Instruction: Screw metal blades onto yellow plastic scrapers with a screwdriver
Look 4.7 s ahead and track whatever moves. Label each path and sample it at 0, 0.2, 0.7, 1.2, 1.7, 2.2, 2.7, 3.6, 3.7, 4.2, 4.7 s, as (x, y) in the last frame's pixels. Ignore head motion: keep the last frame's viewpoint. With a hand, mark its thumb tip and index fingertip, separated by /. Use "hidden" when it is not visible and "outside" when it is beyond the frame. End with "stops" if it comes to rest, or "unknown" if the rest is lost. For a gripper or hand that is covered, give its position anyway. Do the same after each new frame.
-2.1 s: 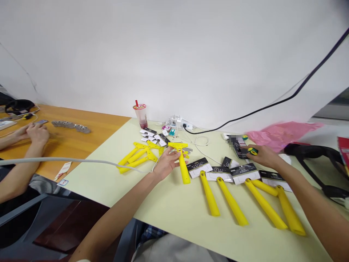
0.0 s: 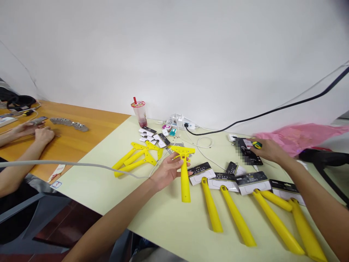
yellow plastic scraper: (184, 171) (184, 171) (185, 170) (190, 180) (205, 180) (206, 181) (200, 186) (207, 188) (207, 186) (217, 189) (234, 172)
green and yellow screwdriver: (257, 146) (256, 146) (260, 146) (229, 167) (227, 167) (229, 167) (222, 169) (221, 169) (221, 168) (215, 174) (242, 163)
left hand: (185, 161)/(185, 154) (184, 161)/(184, 154) (185, 161)/(184, 153) (192, 168)/(192, 167) (189, 162)/(188, 157) (180, 153)/(184, 154) (187, 155)/(183, 144) (196, 169)/(197, 164) (194, 166)/(195, 160) (196, 170)/(198, 165) (182, 152)/(184, 149)
right hand: (250, 146)/(248, 140) (248, 147)/(247, 141) (252, 147)/(249, 140) (214, 167)/(212, 162) (210, 164)/(212, 173) (209, 163)/(213, 170) (205, 165)/(205, 170) (205, 165)/(207, 175) (205, 164)/(206, 172) (199, 173)/(200, 179) (225, 152)/(228, 167)

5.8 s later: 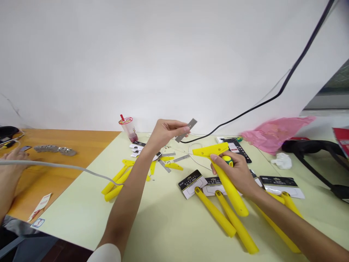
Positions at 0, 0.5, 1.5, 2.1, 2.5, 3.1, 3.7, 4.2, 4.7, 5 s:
yellow plastic scraper: (224, 175) (217, 171) (218, 172) (216, 178) (214, 177) (211, 178) (212, 179) (229, 164) (246, 162) (239, 163)
green and yellow screwdriver: (228, 161) (220, 155) (219, 156) (214, 161) (214, 160) (211, 162) (214, 160) (243, 152) (265, 151) (255, 152)
metal scraper blade: (187, 130) (185, 138) (192, 142) (199, 147) (199, 148) (198, 147) (200, 148) (224, 133) (245, 128) (233, 131)
left hand: (190, 130)/(189, 129) (189, 135)/(189, 132) (198, 140)/(197, 139) (203, 150)/(205, 152) (200, 157)/(199, 155) (196, 156)/(197, 152) (199, 154)/(197, 153) (177, 131)/(177, 132) (165, 166)/(163, 164) (155, 167)/(155, 166)
right hand: (210, 154)/(215, 172) (201, 148)/(207, 165) (202, 151)/(209, 167) (197, 158)/(206, 172) (197, 157)/(203, 170) (195, 157)/(200, 170) (198, 155)/(201, 169) (222, 145)/(222, 158) (241, 142)/(240, 156) (233, 143)/(233, 154)

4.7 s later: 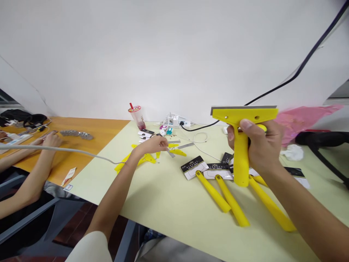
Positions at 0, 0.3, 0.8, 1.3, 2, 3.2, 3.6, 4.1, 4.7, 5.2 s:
yellow plastic scraper: (242, 140) (236, 142) (236, 139) (232, 139) (214, 157) (188, 181) (186, 189) (186, 188) (186, 189) (185, 185)
green and yellow screwdriver: (261, 129) (252, 131) (249, 128) (241, 128) (215, 141) (192, 162) (189, 167) (190, 166) stops
metal scraper blade: (244, 108) (233, 111) (231, 110) (224, 113) (202, 130) (179, 161) (176, 168) (176, 168) (176, 168) (177, 165)
left hand: (169, 149)/(168, 148) (161, 150)/(160, 150) (179, 141)/(179, 139) (180, 141)/(180, 140) (195, 134)/(190, 135) (174, 168)/(175, 164) (172, 177)/(175, 171) (171, 175)/(176, 171) (173, 173)/(177, 170) (175, 171)/(178, 165)
right hand: (238, 121)/(237, 135) (231, 123)/(231, 134) (230, 121)/(228, 135) (224, 121)/(224, 136) (201, 135)/(203, 148) (178, 165)/(184, 169) (178, 171)/(182, 172) stops

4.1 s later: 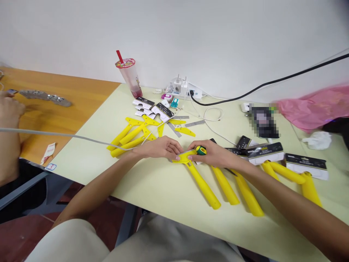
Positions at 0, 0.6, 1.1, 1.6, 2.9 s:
green and yellow screwdriver: (202, 151) (203, 150) (203, 149) (209, 148) (209, 150)
left hand: (180, 161)/(184, 155) (182, 160)/(186, 155) (185, 158)/(188, 149) (186, 157)/(185, 153) (186, 154)/(185, 155)
right hand: (188, 156)/(188, 153) (189, 157)/(191, 155) (189, 155)/(191, 155) (194, 154)/(194, 151) (195, 153)/(194, 151)

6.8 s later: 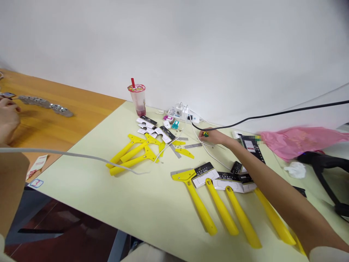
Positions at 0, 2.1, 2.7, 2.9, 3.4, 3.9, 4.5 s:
yellow plastic scraper: (195, 198) (195, 198) (195, 198) (197, 196) (202, 201) (202, 201) (199, 197)
green and yellow screwdriver: (206, 135) (197, 171) (203, 174) (205, 178) (201, 178) hidden hidden
metal scraper blade: (182, 171) (178, 172) (179, 171) (182, 170) (177, 170) (175, 168) (178, 168)
right hand: (201, 139)/(201, 140) (188, 175)/(188, 176) (193, 177)/(190, 176) (196, 178)/(190, 176) (195, 178)/(189, 177) (193, 181)/(187, 180) (202, 182)/(186, 177)

